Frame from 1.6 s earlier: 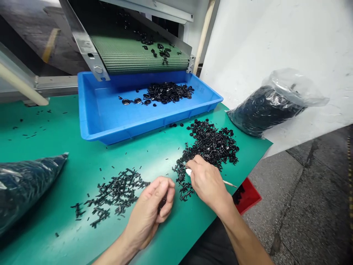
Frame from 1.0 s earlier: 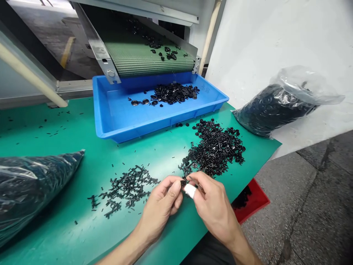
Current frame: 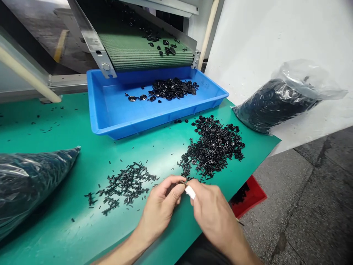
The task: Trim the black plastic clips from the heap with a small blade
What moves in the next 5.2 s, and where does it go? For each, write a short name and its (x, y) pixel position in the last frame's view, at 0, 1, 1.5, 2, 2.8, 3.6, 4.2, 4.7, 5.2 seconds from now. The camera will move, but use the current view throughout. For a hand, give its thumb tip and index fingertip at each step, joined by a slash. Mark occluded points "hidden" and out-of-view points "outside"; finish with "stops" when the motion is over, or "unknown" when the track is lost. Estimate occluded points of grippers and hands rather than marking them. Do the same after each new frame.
small blade with thin pale handle: (238, 222) hidden hidden (196, 183) (233, 209) (230, 212) (234, 196) (236, 186) (229, 177)
left hand: (185, 183)/(187, 182) (179, 175)/(183, 177) (180, 177)/(182, 180) (181, 178)/(183, 177) (181, 180)/(183, 176) (183, 182)/(184, 177) (180, 177)/(181, 173) (169, 170)/(173, 183) (176, 171)/(177, 179)
right hand: (196, 191)/(189, 200) (198, 171)/(184, 172) (196, 182)/(182, 185) (198, 186)/(179, 179) (198, 194)/(187, 185) (195, 190)/(184, 183) (203, 179)/(197, 182) (200, 165)/(196, 167) (197, 162)/(191, 165)

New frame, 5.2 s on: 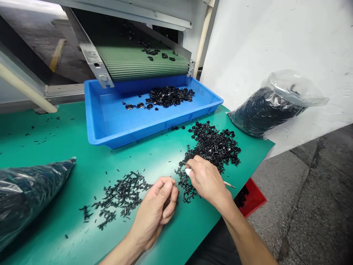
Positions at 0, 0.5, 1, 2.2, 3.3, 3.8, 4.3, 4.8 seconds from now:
small blade with thin pale handle: (227, 184) (230, 198) (234, 217) (233, 205) (232, 207) (231, 208) (233, 211) (235, 214)
round black plastic clip: (187, 166) (180, 186) (180, 187) hidden hidden hidden hidden hidden
left hand: (174, 179)/(176, 188) (179, 185)/(180, 185) (181, 188)/(182, 183) (173, 178)/(174, 183) unknown
right hand: (194, 169)/(189, 172) (196, 188)/(179, 183) (196, 196)/(188, 203) (202, 184)/(197, 188) (202, 189)/(195, 183) (203, 189)/(195, 184) (214, 184)/(203, 172) (223, 182)/(212, 174)

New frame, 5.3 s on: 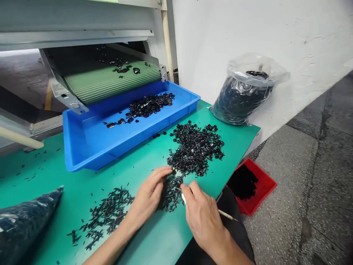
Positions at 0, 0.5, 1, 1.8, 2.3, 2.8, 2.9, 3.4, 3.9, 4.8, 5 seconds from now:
small blade with thin pale handle: (223, 213) (223, 213) (211, 201) (221, 196) hidden hidden hidden (236, 195) (235, 197) (235, 200) (226, 199)
small cluster of black plastic trimmings: (171, 194) (171, 197) (166, 201) (170, 202) (168, 204) (163, 211) (162, 212) (156, 206) (156, 206) hidden hidden
left hand: (162, 178)/(175, 172) (173, 201)/(172, 188) (160, 203)/(165, 196) (170, 214)/(177, 207) (164, 206)/(173, 195) (167, 210)/(177, 203) (157, 202)/(169, 193) (170, 141)/(171, 139) (188, 137)/(193, 138) (149, 199)/(155, 198) (166, 195)/(172, 191)
right hand: (189, 196)/(180, 187) (190, 197)/(178, 187) (179, 194)/(174, 196) (188, 184)/(178, 182) (195, 176)/(184, 172) (205, 176)/(196, 172) (206, 176)/(196, 171) (207, 176)/(197, 171) (204, 175)/(198, 170) (206, 179)/(198, 171) (204, 189)/(191, 183)

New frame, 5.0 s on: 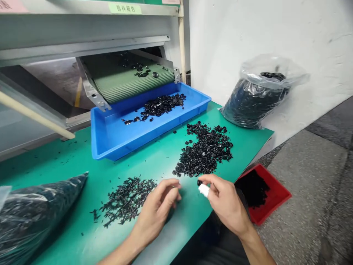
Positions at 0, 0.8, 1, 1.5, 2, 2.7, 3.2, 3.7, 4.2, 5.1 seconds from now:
small blade with thin pale handle: (232, 200) (194, 191) (191, 192) (189, 192) (189, 194) (222, 205) (230, 214) (226, 213) (197, 180) hidden
round black plastic clip: (200, 183) (186, 189) (185, 188) (184, 189) (185, 190) (183, 189) (184, 190) (184, 189) (181, 187) hidden
left hand: (174, 188)/(180, 186) (185, 189)/(187, 185) (184, 189)/(185, 186) (183, 189)/(184, 186) (186, 193)/(184, 187) (186, 190)/(182, 189) (187, 191)/(186, 191) (187, 190)/(185, 192) (183, 188)/(184, 186) (183, 186)/(187, 184)
right hand: (211, 188)/(198, 180) (207, 196)/(191, 189) (202, 197)/(189, 190) (199, 196)/(189, 191) (197, 196)/(189, 191) (192, 194)/(187, 188) (198, 195)/(190, 202) (196, 197)/(187, 195) (206, 186)/(197, 188) (199, 190)/(182, 182)

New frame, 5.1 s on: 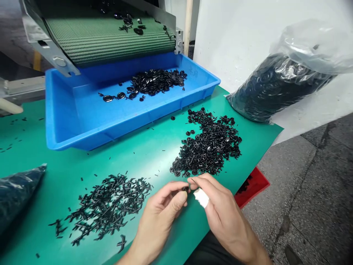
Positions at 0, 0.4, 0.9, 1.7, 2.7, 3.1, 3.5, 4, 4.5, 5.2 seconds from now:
small blade with thin pale handle: hidden hidden (190, 192) (190, 194) (242, 212) (242, 215) (243, 218) (244, 222) (244, 225) (190, 195)
round black plastic clip: hidden hidden hidden hidden (194, 173) (188, 184) (184, 188) (185, 188) (185, 191) (186, 195)
left hand: (186, 191)/(189, 186) (181, 187)/(184, 184) (179, 187)/(180, 184) (186, 192)/(183, 186) (183, 189)/(184, 186) (182, 184)/(186, 186) (182, 187)/(186, 184) (184, 189)/(187, 184) (187, 193)/(190, 188) (187, 196)/(193, 192)
right hand: (207, 196)/(185, 186) (209, 202)/(192, 198) (209, 203)/(190, 194) (201, 202)/(188, 190) (202, 178)/(194, 174) (201, 186)/(189, 183) (209, 200)/(190, 182) (203, 198)/(189, 189) (202, 199)/(190, 198) (205, 200)/(198, 211)

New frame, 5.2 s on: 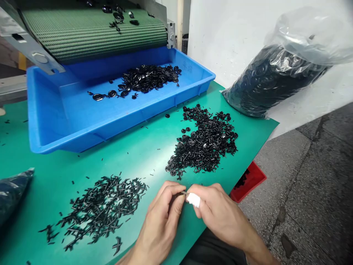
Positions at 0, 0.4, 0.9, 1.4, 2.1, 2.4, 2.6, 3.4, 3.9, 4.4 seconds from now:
small blade with thin pale handle: (186, 194) (186, 175) (224, 197) (187, 187) (178, 187) (231, 220) (233, 218) (203, 163) (213, 184) (226, 214)
round black plastic clip: (181, 194) (163, 190) hidden hidden hidden hidden hidden hidden hidden hidden
round black plastic clip: hidden hidden (176, 176) (172, 184) (172, 183) (172, 183) (172, 185) hidden hidden hidden
round black plastic clip: hidden hidden (155, 155) (155, 155) (155, 155) (155, 155) (155, 155) (153, 156) (159, 183) (162, 181)
left hand: (183, 195)/(188, 191) (165, 187)/(169, 192) (155, 181)/(165, 193) (169, 184)/(175, 181) (169, 183)/(174, 179) (170, 185)/(176, 180) (174, 187)/(177, 183) (158, 181)/(167, 192) (160, 177)/(169, 182) (162, 177)/(168, 172)
right hand: (201, 198)/(194, 209) (197, 182)/(184, 180) (186, 179)/(175, 178) (194, 194)/(171, 186) (193, 194)/(180, 197) (190, 193)/(177, 194) (188, 193)/(177, 193) (164, 154)/(161, 158) (178, 188)/(155, 184) (186, 191)/(173, 192)

